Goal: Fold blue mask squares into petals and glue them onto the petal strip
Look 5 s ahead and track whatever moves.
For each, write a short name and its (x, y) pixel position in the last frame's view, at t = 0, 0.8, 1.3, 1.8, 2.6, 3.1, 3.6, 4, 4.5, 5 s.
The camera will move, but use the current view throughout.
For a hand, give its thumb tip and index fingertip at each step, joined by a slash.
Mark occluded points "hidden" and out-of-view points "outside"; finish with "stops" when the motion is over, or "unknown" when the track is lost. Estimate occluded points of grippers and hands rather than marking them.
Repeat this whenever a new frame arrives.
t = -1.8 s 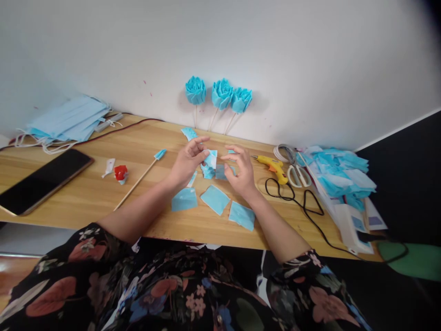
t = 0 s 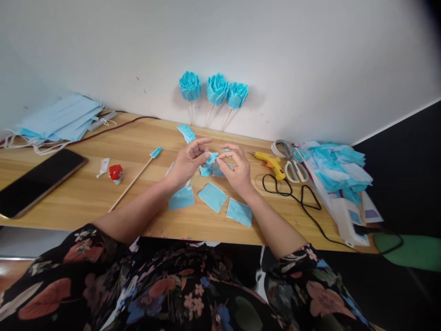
left hand: (211, 155)/(213, 142) (217, 157)/(216, 143) (213, 160)/(212, 140) (214, 164)/(215, 143) (216, 162)/(211, 164) (214, 160)/(212, 162) (216, 163)/(212, 166) (218, 167)/(212, 169) (217, 162)/(212, 164) (216, 160)/(211, 163)
right hand: (218, 159)/(219, 160) (220, 158)/(222, 147) (217, 161)/(218, 149) (211, 166)/(210, 152) (219, 159)/(217, 146) (217, 160)/(216, 146) (225, 152)/(218, 144) (222, 158)/(220, 146) (217, 162)/(214, 147) (213, 167)/(210, 149)

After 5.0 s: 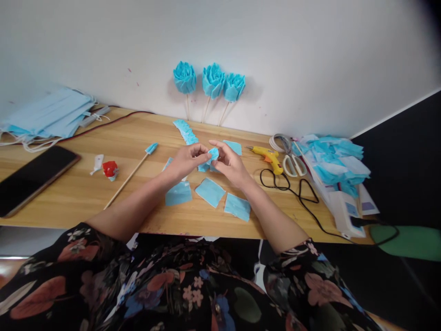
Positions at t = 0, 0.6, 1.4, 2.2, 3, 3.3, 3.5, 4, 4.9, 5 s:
folded blue mask petal: (214, 154) (213, 152) (213, 153) (210, 151) (200, 132) (200, 131) (202, 136) (217, 153) (212, 154) (213, 151)
left hand: (213, 155)/(208, 158) (211, 153)/(205, 159) (213, 150)/(205, 160) (212, 157)/(205, 161) (197, 139)/(193, 147) (196, 139)/(193, 146) (198, 139)/(194, 149) (212, 155)/(209, 162) (207, 150)/(202, 158) (205, 148)/(200, 156)
right hand: (210, 162)/(207, 143) (211, 158)/(208, 143) (217, 153)/(214, 139) (219, 148)/(215, 139) (217, 151)/(210, 144) (220, 162)/(209, 164) (229, 162)/(220, 166) (227, 146)/(218, 134) (234, 151)/(227, 141) (259, 146)/(253, 137)

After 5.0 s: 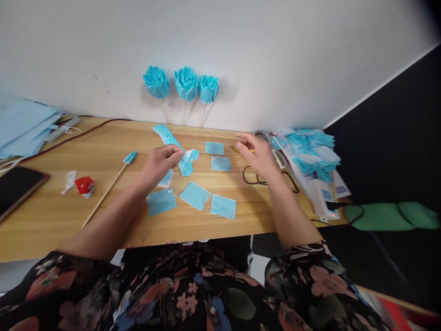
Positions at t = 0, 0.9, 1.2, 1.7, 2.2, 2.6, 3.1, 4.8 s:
folded blue mask petal: (192, 155) (182, 166) (179, 159) (160, 149) (158, 148) (159, 149) (161, 150) (176, 164)
yellow hot glue gun: (251, 151) (270, 141) (263, 173) (218, 176) (206, 170) (207, 171) (209, 171) (250, 160)
left hand: (184, 153)/(179, 161) (173, 164)/(174, 165) (171, 158)/(170, 164) (155, 145)/(152, 159) (152, 143)/(149, 158) (154, 144)/(150, 158) (154, 143)/(151, 158) (168, 160)/(163, 171)
right hand: (237, 146)/(231, 137) (265, 155)/(269, 147) (253, 177)/(249, 177) (216, 182)/(214, 189) (208, 176)/(211, 188) (207, 176)/(214, 188) (208, 176)/(217, 188) unknown

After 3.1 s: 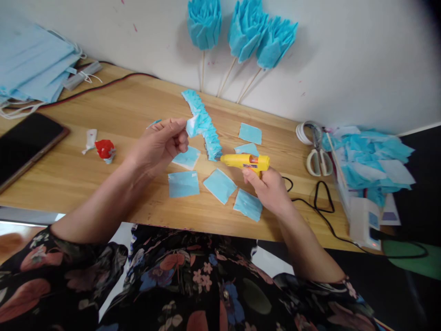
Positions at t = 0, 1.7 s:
folded blue mask petal: (195, 125) (210, 148)
yellow hot glue gun: (249, 165) (314, 163)
left hand: (188, 115)/(182, 134) (202, 141)/(194, 153)

